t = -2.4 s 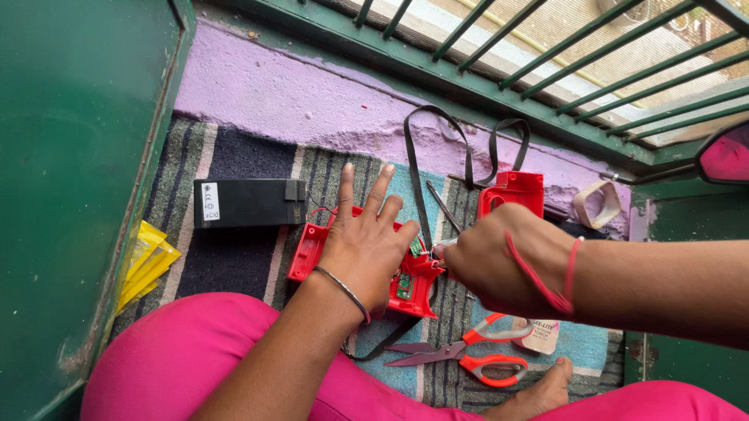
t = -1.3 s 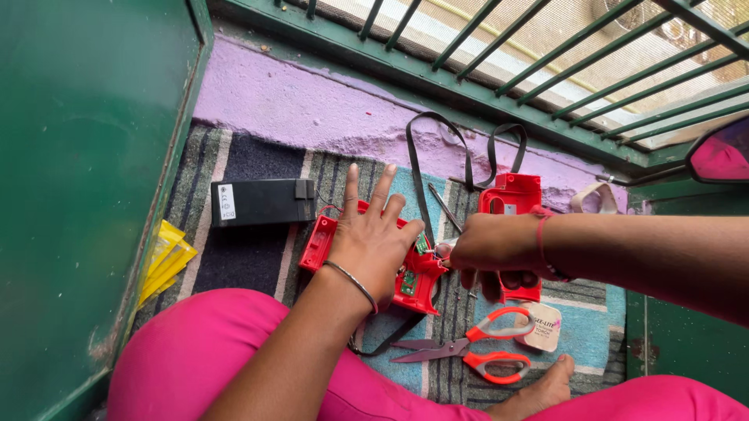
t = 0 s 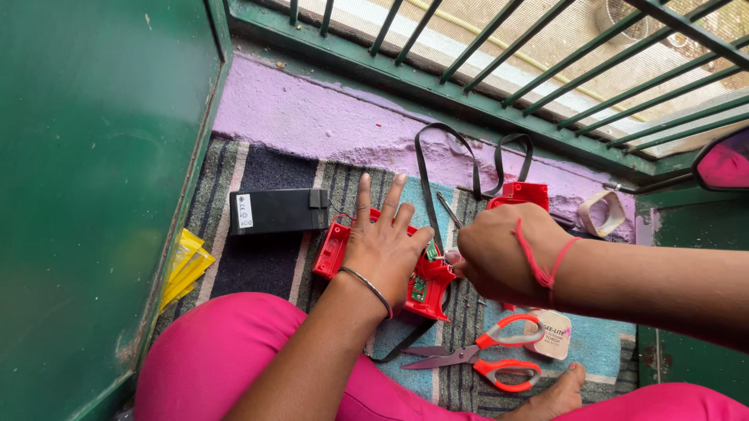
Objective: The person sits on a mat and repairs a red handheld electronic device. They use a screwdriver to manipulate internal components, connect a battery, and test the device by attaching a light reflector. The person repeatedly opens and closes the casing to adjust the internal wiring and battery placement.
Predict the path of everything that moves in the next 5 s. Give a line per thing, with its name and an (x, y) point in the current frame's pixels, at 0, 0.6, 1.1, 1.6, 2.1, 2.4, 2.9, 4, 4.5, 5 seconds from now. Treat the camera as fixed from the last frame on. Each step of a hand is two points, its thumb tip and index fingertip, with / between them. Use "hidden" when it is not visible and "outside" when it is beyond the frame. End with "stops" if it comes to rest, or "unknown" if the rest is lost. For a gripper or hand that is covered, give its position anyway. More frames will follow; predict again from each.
green-handled screwdriver: hidden hidden hidden hidden hidden hidden hidden hidden (513, 257) (595, 295)
left hand: (401, 268)/(425, 229) (392, 276)/(423, 227) (398, 268)/(423, 226) (399, 267)/(425, 226) (397, 268)/(425, 225) (397, 268)/(423, 224) (395, 273)/(425, 226) (438, 277)/(450, 269) (477, 272)/(460, 256) (494, 248)/(497, 239)
right hand: (461, 269)/(496, 266) (464, 258)/(492, 252) (459, 277)/(469, 240) (468, 275)/(476, 235) (456, 256)/(467, 230) (462, 264)/(444, 229) (463, 264)/(477, 246) (479, 283)/(452, 233) (508, 272)/(509, 229) (612, 297)/(624, 297)

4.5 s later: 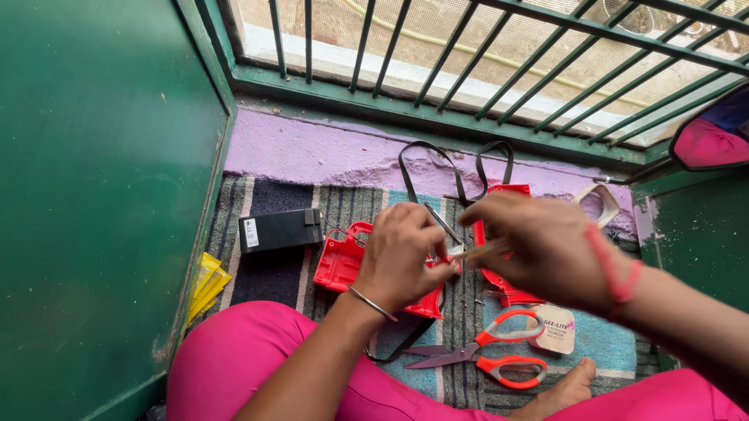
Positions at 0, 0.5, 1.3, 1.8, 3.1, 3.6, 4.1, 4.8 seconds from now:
green-handled screwdriver: (482, 250) (595, 288) (577, 329) stops
small red cylindrical piece: hidden (478, 249) (654, 304) (692, 290) (658, 256) (588, 271) (602, 262) hidden
left hand: (456, 269)/(439, 257) (465, 245)/(471, 238) (611, 286)/(607, 278) (631, 296)/(630, 285) (572, 265)/(570, 249) (516, 266)/(518, 255) (493, 272)/(496, 263) (334, 203)/(325, 182)
right hand: (471, 261)/(469, 224) (607, 287)/(622, 287) (656, 317)/(653, 300) (701, 285)/(692, 268) (640, 253)/(649, 248) (574, 269)/(576, 262) (614, 255)/(597, 267) (534, 259)/(543, 240)

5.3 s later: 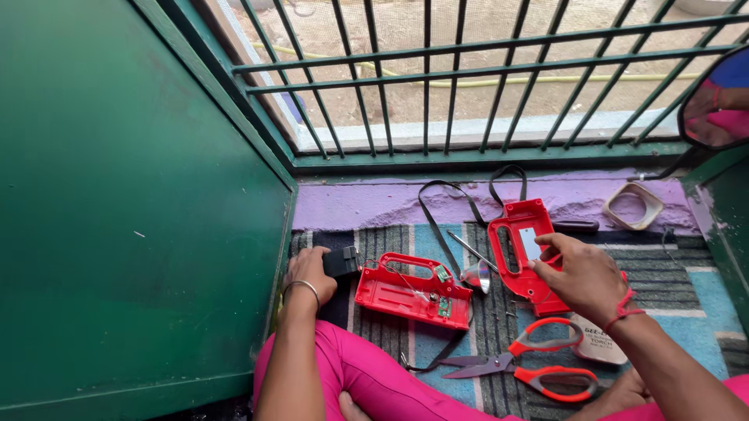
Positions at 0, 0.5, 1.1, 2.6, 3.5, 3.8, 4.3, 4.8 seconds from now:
black rectangular battery: (331, 264) (353, 268) (397, 293) (393, 298) (398, 286) (390, 277) (400, 282) (399, 282)
red torch casing half with circuit boards: (414, 294) (414, 294) (414, 294) (409, 297) (404, 291) (401, 304) (383, 292) (383, 292)
left hand: (326, 281)/(326, 250) (354, 286)/(343, 251) (380, 303)/(393, 271) (379, 318)/(378, 272) (384, 262)/(387, 270) (381, 291)/(377, 249) (385, 280)/(381, 255) (380, 262)/(379, 257)
right hand: (533, 263)/(542, 238) (494, 274)/(500, 239) (455, 309)/(447, 287) (430, 331)/(427, 281) (425, 327)/(411, 305) (420, 316)/(438, 253) (425, 304)/(432, 263) (429, 293)/(434, 260)

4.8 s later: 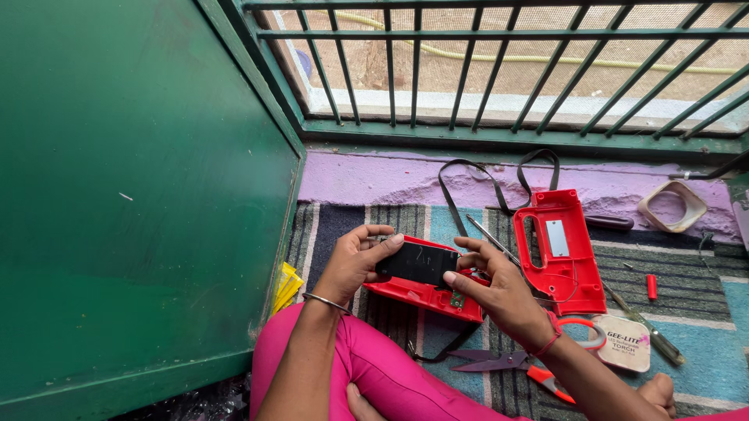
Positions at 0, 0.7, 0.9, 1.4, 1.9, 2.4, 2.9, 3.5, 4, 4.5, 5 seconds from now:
black rectangular battery: (415, 262) (414, 263) (409, 273) (409, 276) (411, 263) (408, 270) (412, 278) (425, 279) stops
red torch casing half with circuit boards: (424, 288) (424, 288) (424, 288) (424, 288) (424, 288) (424, 288) (424, 288) (494, 274) (500, 275) (496, 282) (499, 283)
left hand: (397, 238)/(393, 233) (386, 245)/(389, 246) (379, 259)/(377, 250) (379, 258)/(379, 247) (401, 252)/(402, 239) (410, 271)/(403, 250) (424, 291)/(423, 256) (423, 298)/(436, 256) (422, 311)/(440, 254) (417, 300)/(438, 257) (414, 298)/(438, 255)
right hand: (447, 277)/(454, 241) (440, 297)/(449, 251) (441, 303)/(441, 255) (430, 308)/(437, 260) (427, 292)/(436, 264) (420, 293)/(426, 253) (445, 283)/(430, 255) (487, 259)/(484, 237) (484, 269)/(479, 242) (477, 316)/(474, 246) (477, 304)/(480, 265)

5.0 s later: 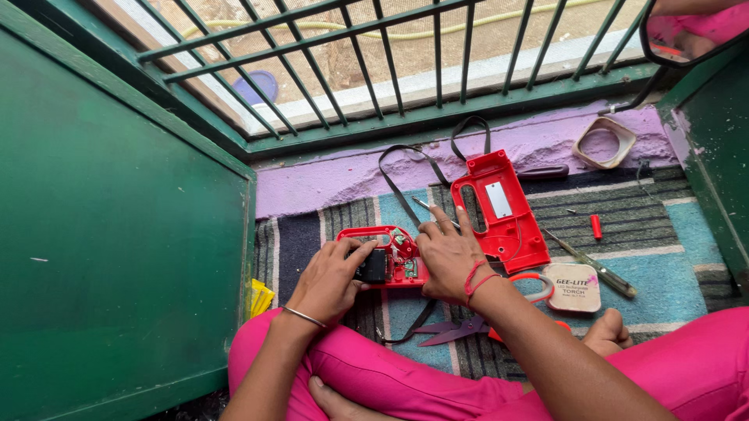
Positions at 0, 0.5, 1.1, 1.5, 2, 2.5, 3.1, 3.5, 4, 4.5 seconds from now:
red torch casing half with white panel: (500, 209) (500, 209) (494, 195) (523, 179) (522, 190) stops
silver light reflector: hidden (444, 243) (444, 243) (444, 243) (444, 243) (443, 242) (430, 259) (433, 256) stops
left hand: (363, 286)/(375, 240) (382, 290)/(376, 233) (369, 289)/(372, 235) (370, 288)/(373, 234) (371, 287)/(377, 233) (366, 288)/(372, 236) (428, 286)/(419, 237) (419, 269)/(426, 243) stops
right hand: (426, 278)/(423, 241) (441, 226)/(455, 188) (514, 206)/(518, 202) (535, 184)/(542, 180) (537, 185)/(538, 186) (442, 264)/(443, 219) (434, 283)/(428, 240) (431, 282)/(427, 240) (430, 268)/(427, 234) (435, 272)/(435, 235)

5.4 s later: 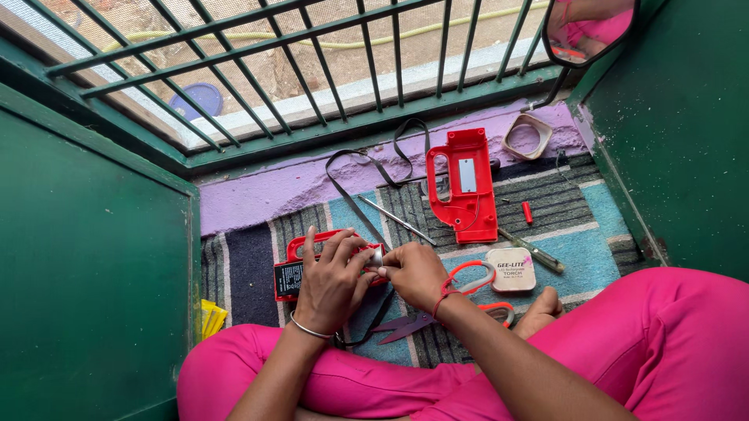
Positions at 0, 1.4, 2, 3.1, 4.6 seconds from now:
right hand: (382, 272)/(382, 268) (378, 260)/(383, 260) (381, 256)/(386, 257) (398, 240)/(400, 247) (394, 219)/(389, 244)

